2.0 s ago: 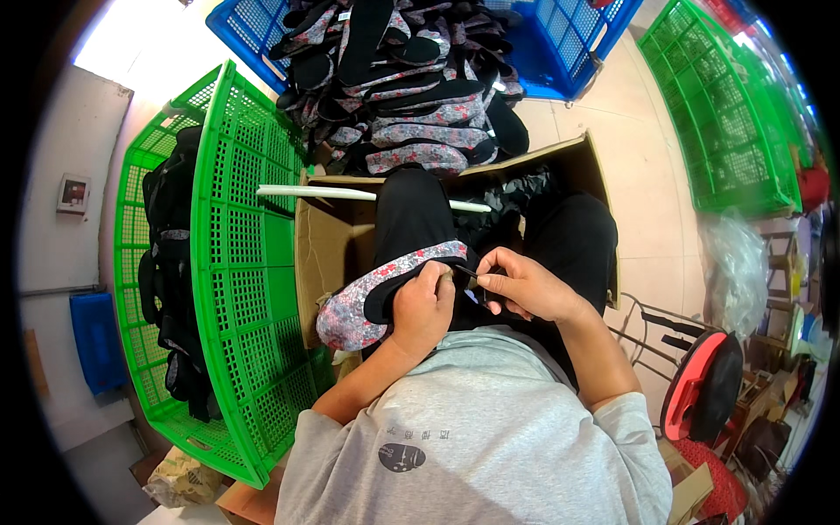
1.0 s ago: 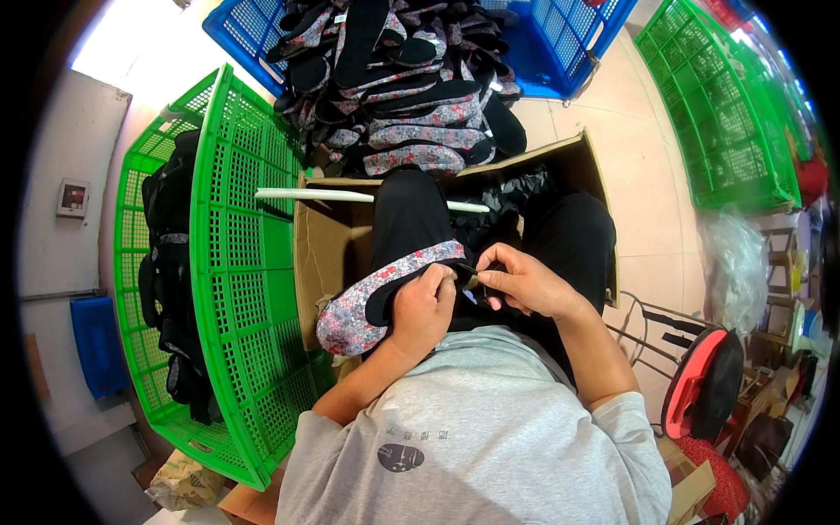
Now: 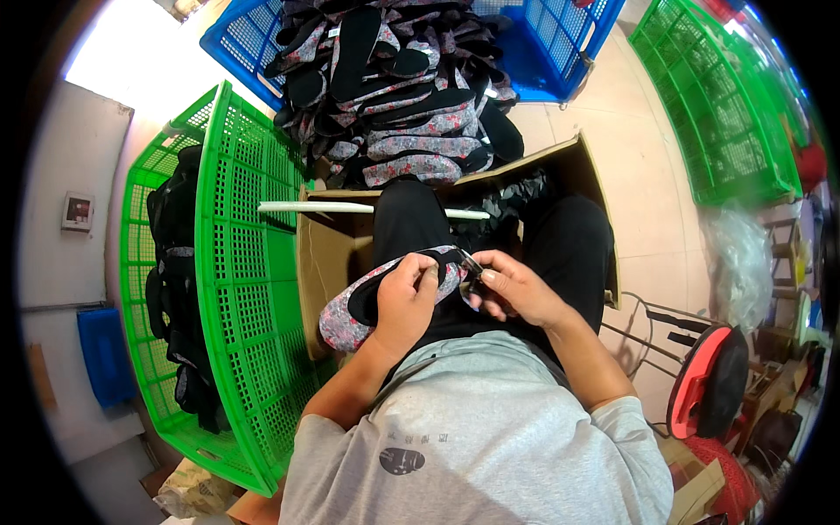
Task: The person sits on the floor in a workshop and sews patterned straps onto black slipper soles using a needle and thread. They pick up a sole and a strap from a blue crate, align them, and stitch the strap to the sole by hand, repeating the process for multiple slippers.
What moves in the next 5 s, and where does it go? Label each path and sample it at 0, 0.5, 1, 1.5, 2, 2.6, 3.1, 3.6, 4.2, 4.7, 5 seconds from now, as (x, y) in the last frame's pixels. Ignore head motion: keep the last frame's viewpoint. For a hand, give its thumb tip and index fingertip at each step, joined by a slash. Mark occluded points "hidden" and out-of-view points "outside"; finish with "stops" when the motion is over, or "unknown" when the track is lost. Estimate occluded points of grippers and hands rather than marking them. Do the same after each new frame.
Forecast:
floral fabric slipper with black sole: (374, 294) (413, 313) (405, 310) (407, 299) (417, 312) (419, 315) (420, 315) (419, 317) (414, 302) stops
small metal thread snips: (472, 268) (462, 258) (455, 278) (454, 275) (450, 273) (450, 270) (450, 268) (501, 241) (502, 212) (513, 246) (481, 259)
left hand: (432, 271)/(434, 270) (424, 261)/(428, 262) (486, 223)/(491, 218) (422, 244)/(443, 231) (437, 261)/(440, 252) (435, 261)/(439, 251) (437, 260)/(440, 249) (445, 266)/(440, 249) (448, 257)/(450, 248) (462, 235)/(460, 239) (470, 233)/(456, 237)
right hand: (483, 273)/(467, 267) (470, 266)/(455, 252) (459, 284)/(448, 267) (459, 284)/(450, 266) (452, 288)/(449, 265) (453, 285)/(449, 267) (454, 283)/(451, 267) (478, 247)/(478, 240) (470, 227)/(480, 207) (519, 246)/(502, 245) (491, 259)/(488, 268)

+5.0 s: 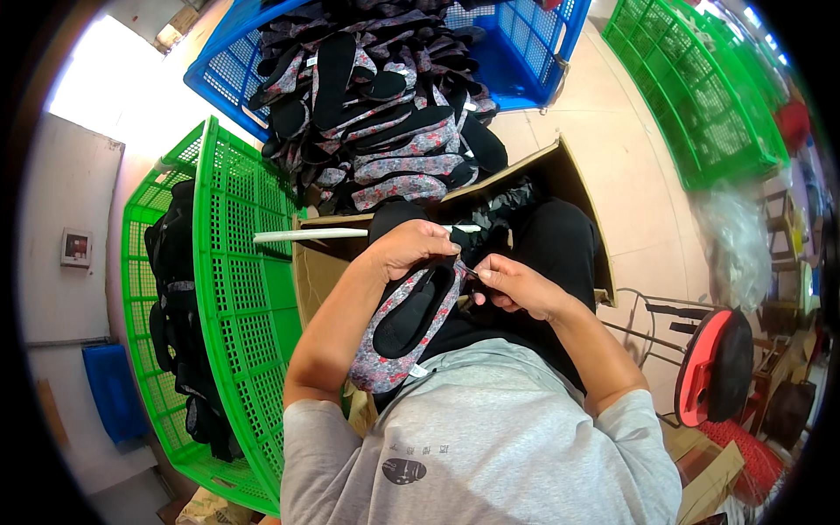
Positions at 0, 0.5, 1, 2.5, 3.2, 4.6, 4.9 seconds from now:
floral fabric slipper with black sole: (407, 320) (408, 322) (407, 323) (408, 323) (408, 324) (430, 333) (438, 343)
small metal thread snips: (471, 273) (459, 267) (457, 266) (469, 272) (482, 268) (445, 293) (456, 288)
left hand: (459, 248)/(445, 253) (461, 249)/(452, 253) (460, 251)/(455, 254) (468, 239)/(460, 244) (437, 278)/(438, 243) (413, 331)/(414, 318) (429, 326)/(444, 323)
right hand: (480, 272)/(479, 281) (469, 266)/(473, 276) (466, 263)/(471, 276) (479, 271)/(471, 280) (471, 278)/(473, 272) (459, 313)/(442, 307) (462, 320)/(446, 318)

